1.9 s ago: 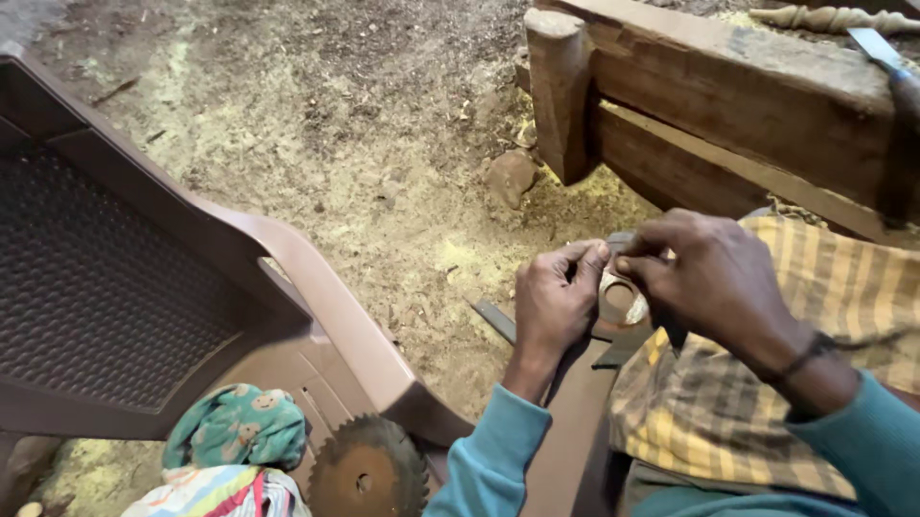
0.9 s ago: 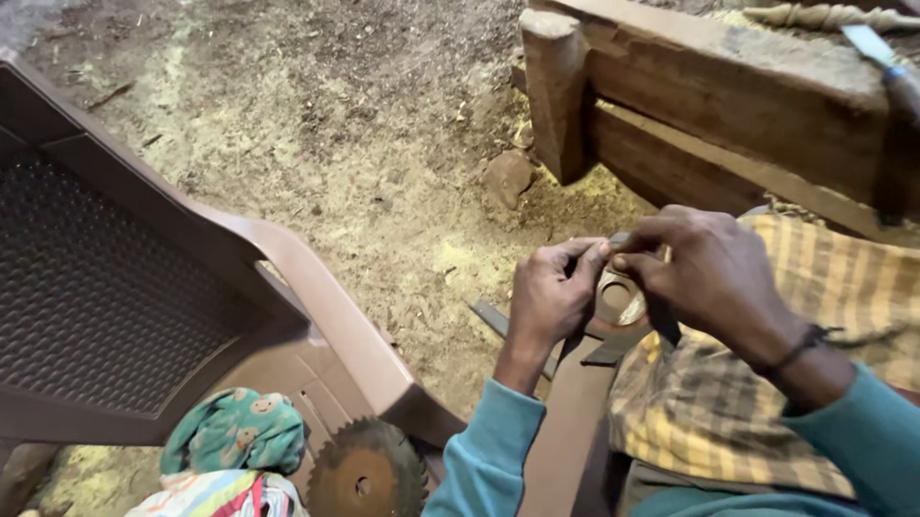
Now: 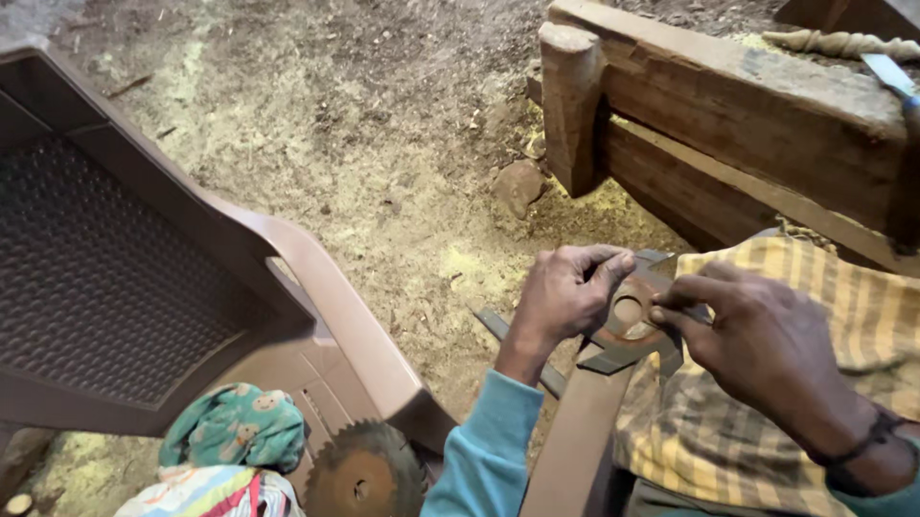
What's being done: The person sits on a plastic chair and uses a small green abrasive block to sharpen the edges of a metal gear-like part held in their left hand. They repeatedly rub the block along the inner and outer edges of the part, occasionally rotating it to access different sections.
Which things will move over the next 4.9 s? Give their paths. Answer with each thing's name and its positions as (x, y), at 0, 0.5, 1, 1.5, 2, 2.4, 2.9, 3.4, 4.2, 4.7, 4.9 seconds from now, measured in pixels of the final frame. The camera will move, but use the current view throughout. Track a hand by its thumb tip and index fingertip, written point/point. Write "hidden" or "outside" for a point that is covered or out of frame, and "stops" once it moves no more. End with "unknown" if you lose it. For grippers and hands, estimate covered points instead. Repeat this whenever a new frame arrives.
small abrasive piece: (660, 303) (663, 284) (666, 264) (643, 271) (643, 270) (643, 269) (642, 268) (653, 303) hidden hidden hidden
left hand: (627, 257)/(623, 250) (636, 254)/(630, 233) (600, 265)/(557, 246) (608, 261)/(587, 268) (610, 258)/(600, 265) (612, 258)/(602, 254) (613, 259)/(602, 249) (616, 256)/(600, 245) (624, 257)/(612, 243) stops
right hand: (642, 303)/(656, 290) (646, 293)/(653, 280) (669, 266)/(676, 263) (648, 280)/(651, 268) (652, 294)/(661, 285) (651, 292)/(657, 285) (655, 290)/(660, 281) (658, 295)/(665, 289) (655, 288)/(663, 281) stops

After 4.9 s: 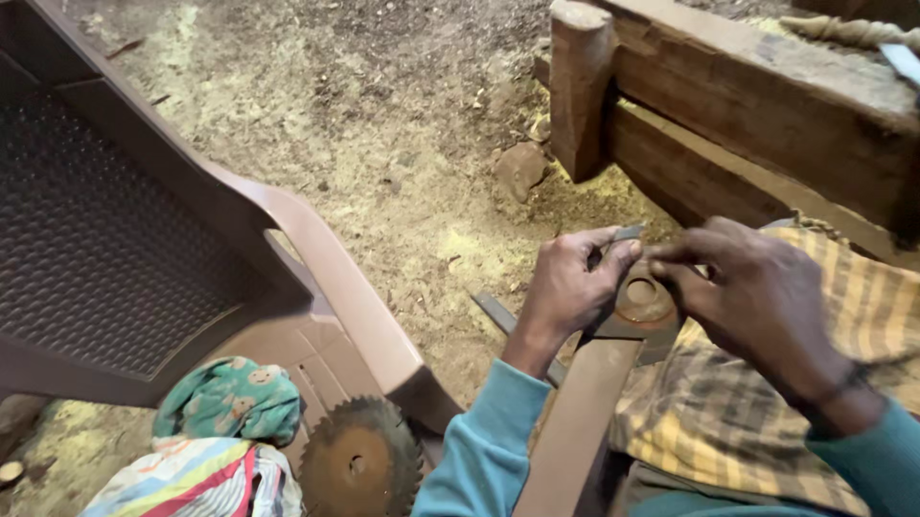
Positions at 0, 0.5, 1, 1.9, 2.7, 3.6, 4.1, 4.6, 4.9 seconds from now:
small abrasive piece: hidden hidden hidden hidden (672, 285) (638, 254) (667, 281) (661, 274) (658, 269)

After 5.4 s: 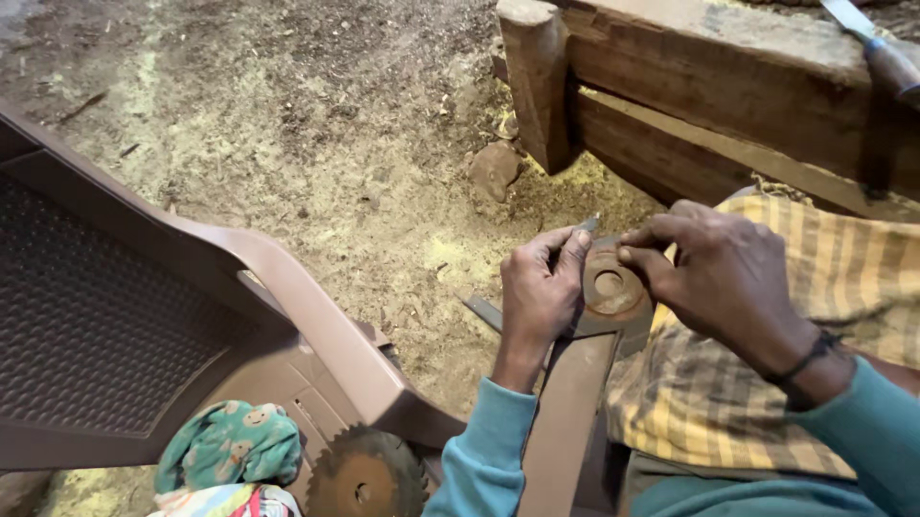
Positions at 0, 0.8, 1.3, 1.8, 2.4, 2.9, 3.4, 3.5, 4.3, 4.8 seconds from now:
small abrasive piece: (621, 247) hidden hidden hidden hidden hidden (641, 254) (638, 252) (612, 234) (622, 248)
right hand: (633, 267)/(644, 258) (632, 265)/(647, 261) (634, 254)/(646, 249) (622, 248)/(633, 243) (623, 246)/(636, 237) (624, 247)/(641, 241) (627, 251)/(644, 246) (623, 245)/(637, 239) (624, 250)/(639, 241) (624, 259)/(645, 257)

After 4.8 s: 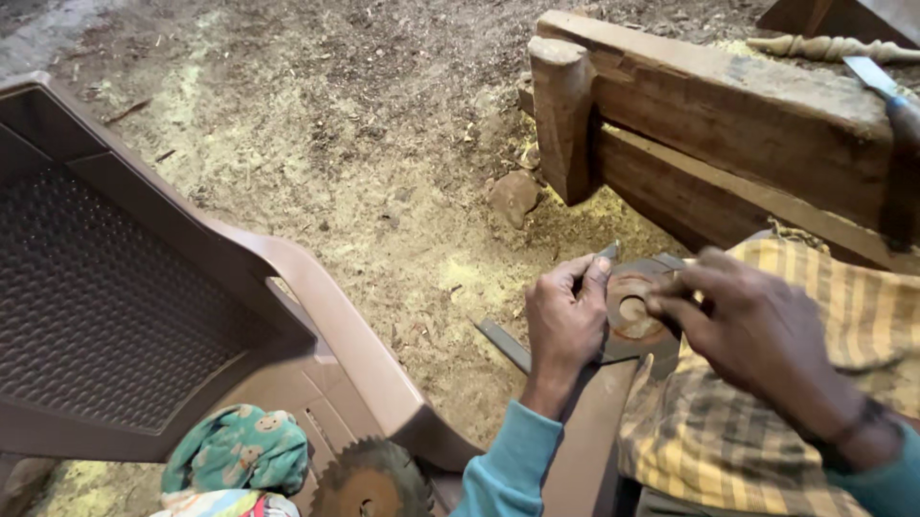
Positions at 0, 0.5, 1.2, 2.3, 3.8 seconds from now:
small abrasive piece: (641, 286) (651, 301) (646, 296) (734, 282) (707, 301)
left hand: (603, 257)/(602, 251) (604, 258)/(600, 253) (604, 260)/(603, 257) (594, 258)/(621, 264) (590, 268)/(601, 279)
right hand: (643, 296)/(663, 296) (648, 304)/(666, 301) (645, 303)/(658, 298) (763, 256)/(751, 275) (730, 286)/(713, 291)

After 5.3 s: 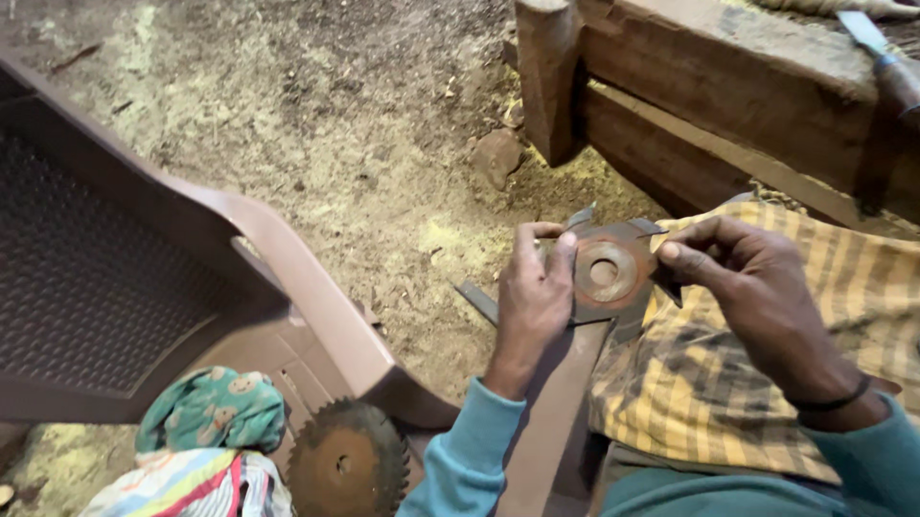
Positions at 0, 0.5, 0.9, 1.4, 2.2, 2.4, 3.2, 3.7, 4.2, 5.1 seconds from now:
small abrasive piece: (663, 260) (649, 271) (635, 230) hidden hidden hidden hidden hidden hidden (629, 245)
left hand: (570, 235)/(553, 233) (577, 221)/(572, 231) (587, 221)/(582, 240) (583, 225)/(575, 240) (575, 228)/(570, 248) (573, 232)/(567, 251) (570, 230)/(567, 251) (570, 228)/(567, 248) stops
right hand: (673, 251)/(663, 249) (666, 277)/(664, 260) (638, 243)/(657, 237) (644, 258)/(664, 256) (639, 266)/(662, 273) (635, 264)/(658, 266) (628, 266)/(650, 268) (634, 272)/(656, 272) (624, 268)/(645, 268) (630, 255)/(653, 252)

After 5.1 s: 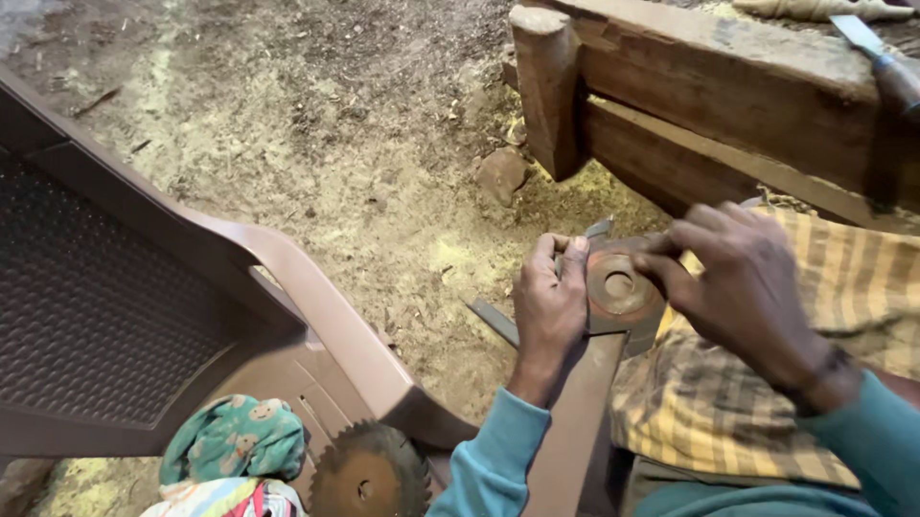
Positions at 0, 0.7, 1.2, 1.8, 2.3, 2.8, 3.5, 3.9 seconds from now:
small abrasive piece: (638, 254) (637, 256) (616, 241) (604, 251) (614, 249) (619, 246) (615, 243) (596, 246)
right hand: (640, 264)/(662, 259) (638, 262)/(659, 252) (630, 261)/(650, 255) (609, 259)/(629, 250) (612, 263)/(633, 254) (612, 259)/(631, 251) stops

